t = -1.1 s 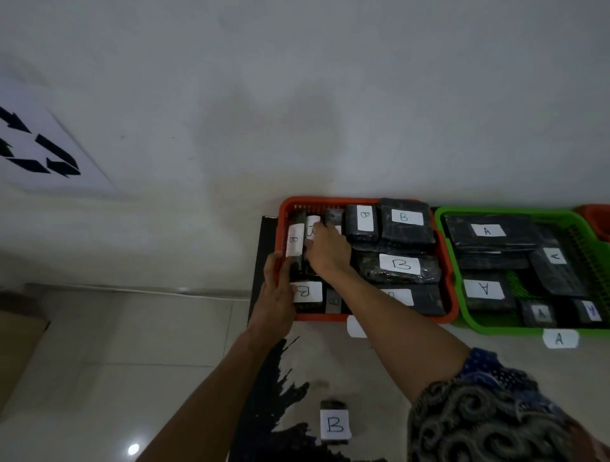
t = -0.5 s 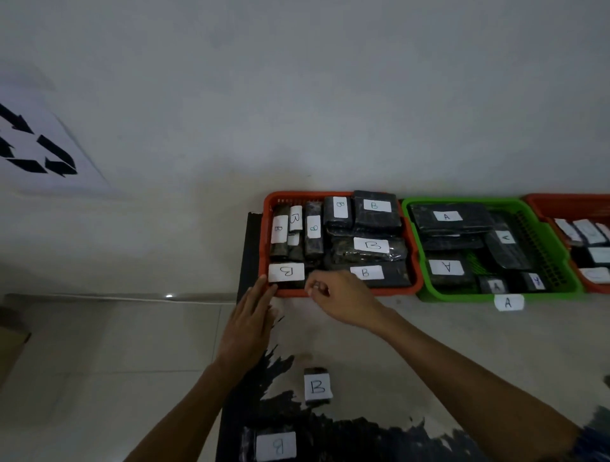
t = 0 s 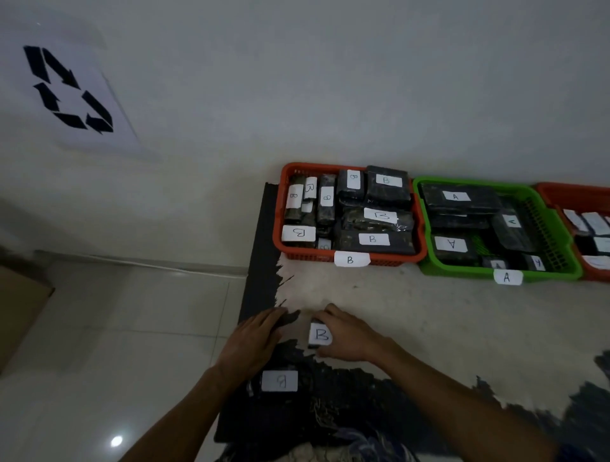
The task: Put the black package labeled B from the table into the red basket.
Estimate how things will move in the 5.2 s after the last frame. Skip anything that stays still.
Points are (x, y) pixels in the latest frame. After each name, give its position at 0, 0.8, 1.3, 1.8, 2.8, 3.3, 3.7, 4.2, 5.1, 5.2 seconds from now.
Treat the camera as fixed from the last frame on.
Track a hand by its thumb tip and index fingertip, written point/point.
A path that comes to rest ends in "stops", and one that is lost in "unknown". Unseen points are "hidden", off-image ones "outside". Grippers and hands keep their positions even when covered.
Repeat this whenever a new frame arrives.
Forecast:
small black package labeled B: (320, 333) (333, 230) (325, 233) (324, 242) stops
larger black rectangular package labeled B: (279, 381) (279, 381) (279, 381) (279, 381) (280, 378) (293, 346) (319, 256) (342, 238) (341, 195) (331, 190)
left hand: (281, 328)/(283, 306) (303, 264)/(303, 238) (302, 250)/(298, 228) (302, 250)/(298, 230) (269, 350)/(272, 330) (281, 338)/(278, 329) (298, 253)/(295, 232) (311, 239)/(305, 221) (315, 233)/(301, 201) (310, 230)/(297, 197)
right hand: (315, 355)/(311, 319) (327, 245)/(325, 216) (323, 243)/(325, 225) (327, 241)/(317, 229) (286, 386)/(282, 357) (298, 353)/(291, 329) (330, 258)/(325, 238) (354, 242)/(353, 226) (354, 198)/(359, 191) (342, 199)/(350, 193)

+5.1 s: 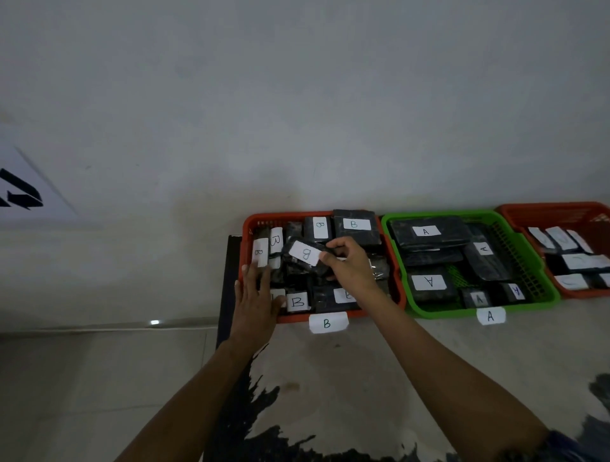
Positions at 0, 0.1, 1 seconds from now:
larger black rectangular package labeled B: (307, 254) (296, 248) (261, 235)
left hand: (285, 296)/(266, 262) (279, 293)/(260, 259) (267, 290)/(254, 264)
right hand: (322, 254)/(326, 247) (309, 256)/(316, 249) (256, 257)/(273, 232)

